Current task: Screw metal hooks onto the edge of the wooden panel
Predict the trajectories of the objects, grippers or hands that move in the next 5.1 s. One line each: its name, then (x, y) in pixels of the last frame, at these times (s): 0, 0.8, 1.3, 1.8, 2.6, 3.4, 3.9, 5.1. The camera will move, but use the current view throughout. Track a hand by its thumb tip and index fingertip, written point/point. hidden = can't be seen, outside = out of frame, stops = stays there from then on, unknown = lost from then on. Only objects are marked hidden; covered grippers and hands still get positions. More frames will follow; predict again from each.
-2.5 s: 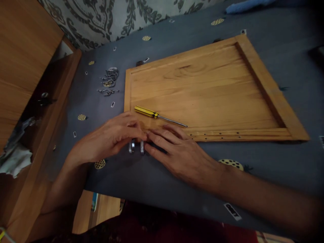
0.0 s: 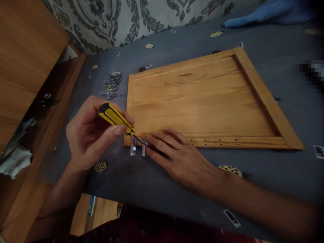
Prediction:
left hand: (125, 127)/(119, 113) (129, 130)/(126, 114) (132, 128)/(126, 99) (140, 139)/(129, 105) (129, 127)/(120, 95) unknown

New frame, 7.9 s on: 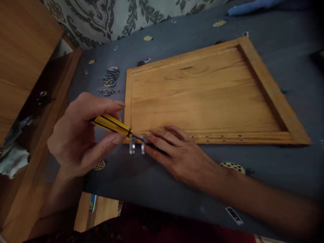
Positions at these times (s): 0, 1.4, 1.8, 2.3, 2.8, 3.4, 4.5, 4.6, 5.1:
yellow and black screwdriver: (122, 129) (125, 126) (123, 125) (121, 124) (119, 125) (119, 123) (123, 123) (119, 122) (123, 122)
left hand: (126, 134)/(120, 103) (127, 131)/(117, 98) (126, 129)/(115, 98) (125, 127)/(113, 95) (124, 125)/(110, 94) (125, 122)/(115, 89) (125, 127)/(116, 94) (120, 125)/(104, 90) (125, 126)/(113, 95)

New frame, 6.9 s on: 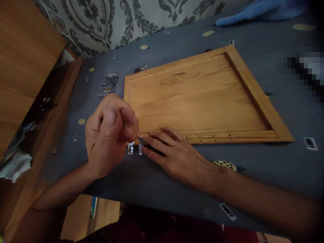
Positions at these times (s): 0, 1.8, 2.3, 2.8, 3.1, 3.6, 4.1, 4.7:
yellow and black screwdriver: hidden (128, 128) (120, 126) (125, 129) (124, 132) (126, 129) (125, 128) (111, 126)
left hand: (125, 103)/(133, 126) (129, 131)/(134, 124) (121, 128)/(124, 119) (125, 132)/(133, 125) (120, 135)/(133, 126) (127, 134)/(128, 124) (129, 133)/(127, 125) (114, 130)/(114, 118)

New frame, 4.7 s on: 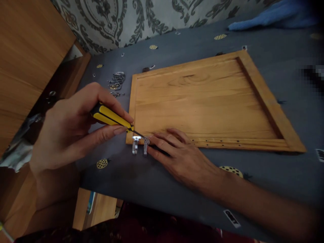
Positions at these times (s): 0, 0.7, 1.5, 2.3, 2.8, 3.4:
yellow and black screwdriver: (124, 123) (134, 128) (135, 124) (129, 128) (132, 127) (137, 125)
left hand: (126, 127)/(127, 114) (137, 133)/(138, 125) (142, 129)/(136, 120) (131, 131)/(136, 123) (139, 131)/(135, 122) (135, 130)/(144, 113)

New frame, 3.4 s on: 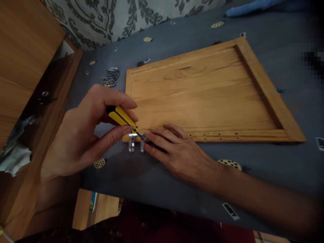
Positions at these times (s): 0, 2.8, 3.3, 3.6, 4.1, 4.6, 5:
yellow and black screwdriver: (129, 122) (125, 122) (117, 123) (116, 125) (116, 130) hidden hidden
left hand: (128, 127)/(135, 109) (128, 123)/(131, 99) (131, 128)/(139, 103) unknown

